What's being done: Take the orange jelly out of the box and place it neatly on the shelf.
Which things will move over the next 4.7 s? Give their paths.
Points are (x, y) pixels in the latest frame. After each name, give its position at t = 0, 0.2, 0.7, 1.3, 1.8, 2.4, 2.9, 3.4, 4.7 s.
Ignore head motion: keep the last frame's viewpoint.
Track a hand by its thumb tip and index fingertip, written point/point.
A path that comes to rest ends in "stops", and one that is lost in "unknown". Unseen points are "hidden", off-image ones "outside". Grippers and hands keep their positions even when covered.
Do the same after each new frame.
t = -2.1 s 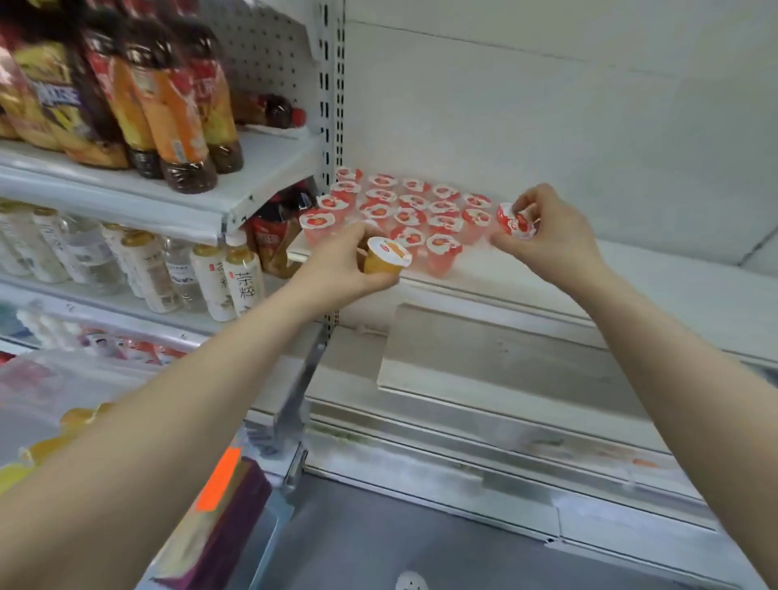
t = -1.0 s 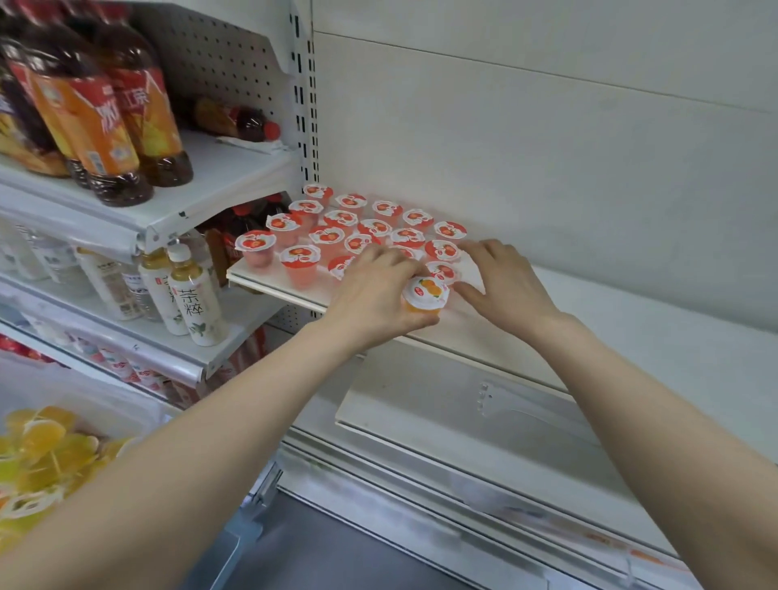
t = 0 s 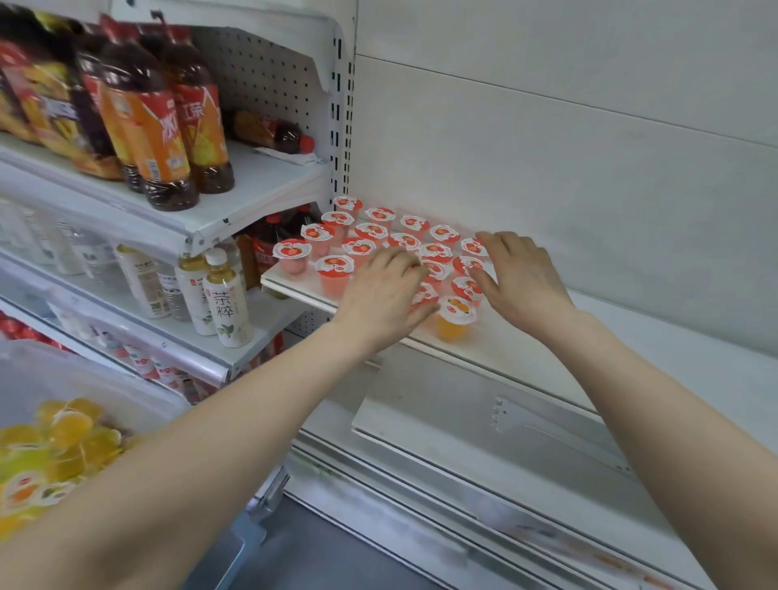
orange jelly cup: hidden hidden hidden hidden hidden (81, 455) (100, 449) (96, 437) (553, 300)
orange jelly cup: hidden hidden hidden hidden hidden hidden hidden (17, 460) (447, 270)
left hand: (439, 302)/(422, 270) (362, 288)/(356, 255) (50, 390)/(51, 353) outside outside (6, 501)/(35, 468) (20, 512)/(32, 472) (22, 483)/(28, 437) (467, 286)/(447, 258)
right hand: (476, 268)/(483, 239) (424, 273)/(434, 239) (175, 389)/(191, 347) (68, 531)/(56, 509) (59, 536)/(48, 508) (71, 472)/(90, 442) (98, 466)/(113, 433) (98, 458)/(113, 419) (542, 302)/(557, 289)

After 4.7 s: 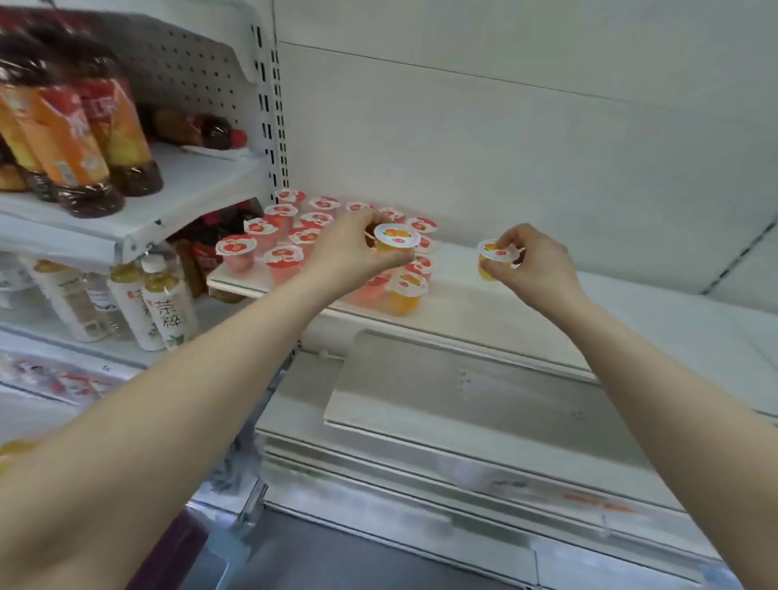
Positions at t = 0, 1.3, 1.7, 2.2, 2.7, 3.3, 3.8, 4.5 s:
orange jelly cup: (495, 258) (461, 233) stops
orange jelly cup: (395, 241) (452, 217) (455, 250) stops
left hand: (416, 255)/(394, 232) (463, 229)/(445, 214) (462, 259)/(442, 240) (441, 226)/(425, 210) (282, 245)/(269, 218) outside outside outside
right hand: (485, 263)/(497, 250) (471, 239)/(465, 217) (500, 236)/(483, 214) (491, 224)/(476, 201) (377, 242)/(366, 211) (102, 451)/(80, 424) (56, 521)/(34, 534) (49, 483)/(39, 448)

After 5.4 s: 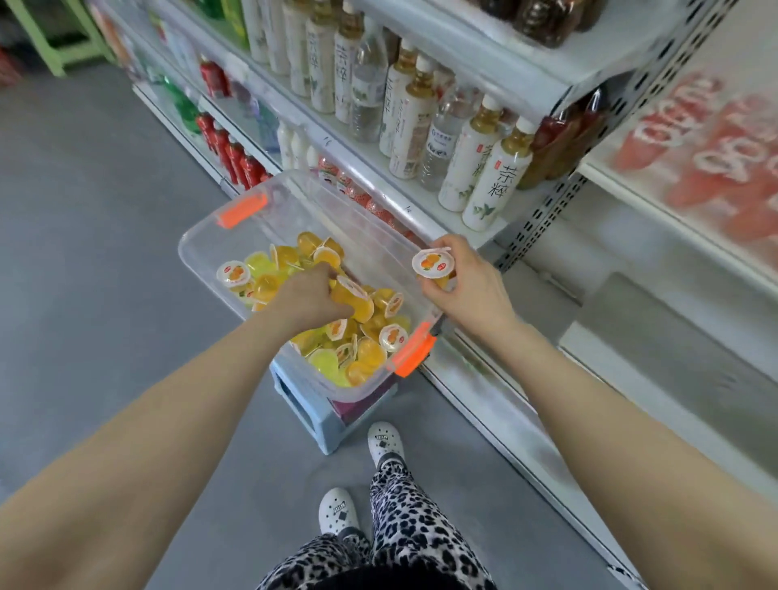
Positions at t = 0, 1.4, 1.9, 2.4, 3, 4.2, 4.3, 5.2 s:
orange jelly cup: (434, 266) outside outside outside stops
orange jelly cup: (351, 297) outside outside outside outside stops
left hand: (354, 310)/(336, 277) outside outside outside outside (303, 285)/(298, 268) (302, 277)/(297, 263) (331, 264)/(333, 242)
right hand: (423, 278)/(436, 250) outside outside outside outside (394, 302)/(383, 279) (392, 298)/(379, 282) (396, 304)/(373, 280)

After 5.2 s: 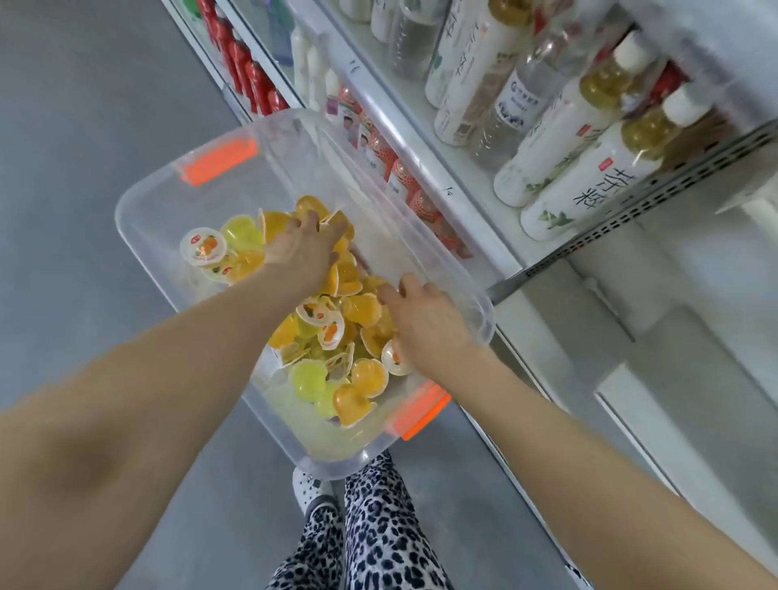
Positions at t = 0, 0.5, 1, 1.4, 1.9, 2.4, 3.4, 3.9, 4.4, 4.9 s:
orange jelly cup: hidden (395, 308) (517, 338) outside outside outside outside stops
orange jelly cup: hidden (323, 259) (354, 294) (725, 365) outside outside outside outside outside outside
left hand: (334, 250)/(340, 220) (322, 276)/(325, 249) (360, 330)/(356, 244) (690, 396)/(714, 280) outside outside outside outside outside outside
right hand: (411, 327)/(386, 287) (404, 321)/(399, 288) (498, 350)/(506, 299) outside outside outside outside outside outside outside

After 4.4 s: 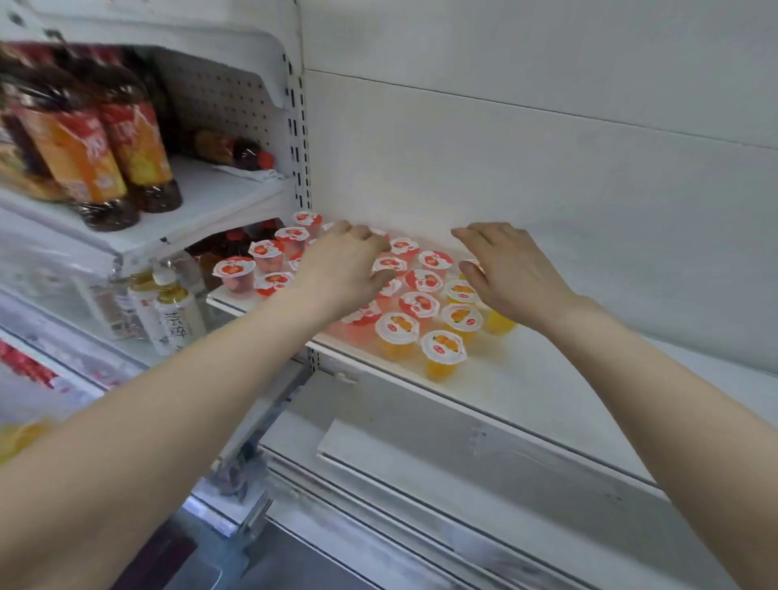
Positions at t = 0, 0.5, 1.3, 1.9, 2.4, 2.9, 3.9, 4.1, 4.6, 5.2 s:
orange jelly cup: hidden hidden hidden (32, 476) (48, 478) (17, 486) (394, 336) (514, 326) (504, 352) (510, 339)
orange jelly cup: hidden hidden hidden hidden hidden outside (202, 364) (321, 353) (406, 352) (493, 367)
left hand: (396, 268)/(386, 244) (111, 320)/(115, 299) outside outside (2, 501)/(6, 487) outside (287, 364)/(283, 314) (372, 358)/(367, 306) (430, 358)/(410, 310) (490, 374)/(479, 321)
right hand: (467, 262)/(460, 232) (232, 319)/(227, 279) (38, 505)/(36, 477) (40, 485)/(49, 457) (55, 488)/(66, 461) (31, 491)/(39, 461) (375, 351)/(412, 307) (490, 335)/(522, 306) (493, 362)/(503, 342) (505, 359)/(508, 333)

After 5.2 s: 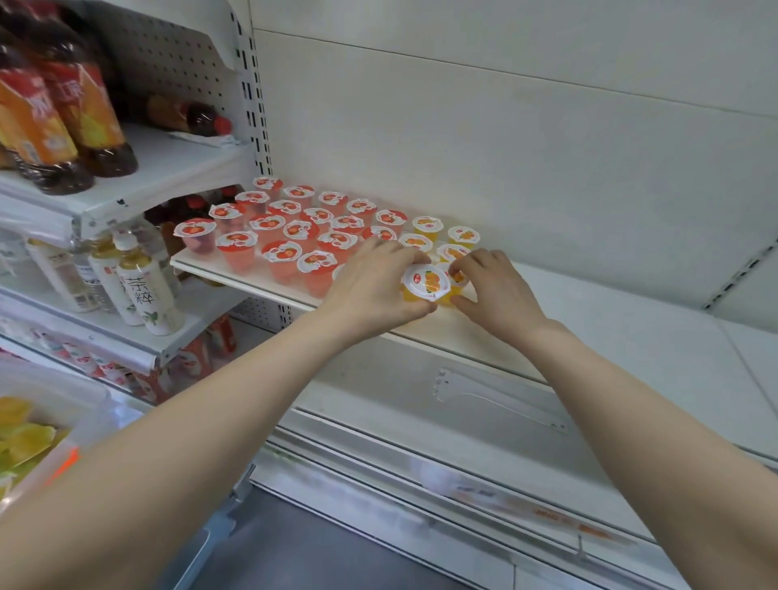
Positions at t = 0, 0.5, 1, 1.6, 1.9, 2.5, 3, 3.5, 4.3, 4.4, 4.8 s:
orange jelly cup: (425, 283) (446, 305) (442, 304) (425, 309) (417, 311) stops
orange jelly cup: hidden hidden hidden hidden hidden outside (37, 506) (25, 424) (0, 407) (2, 402) (55, 316)
orange jelly cup: hidden hidden hidden hidden hidden hidden hidden hidden outside outside (14, 361)
left hand: (434, 303)/(425, 260) (459, 326)/(441, 284) (455, 309)/(431, 275) (226, 265)/(217, 234) (27, 326)/(20, 293) outside outside (11, 501)/(15, 466) outside outside (14, 378)/(20, 334)
right hand: (454, 298)/(456, 275) (478, 278)/(473, 250) (478, 264)/(475, 239) (307, 247)/(312, 214) (133, 310)/(138, 270) (9, 472)/(7, 450) (42, 508)/(41, 493) (46, 432)/(23, 416) (10, 424)/(20, 399) (14, 418)/(24, 389) (79, 332)/(96, 306)

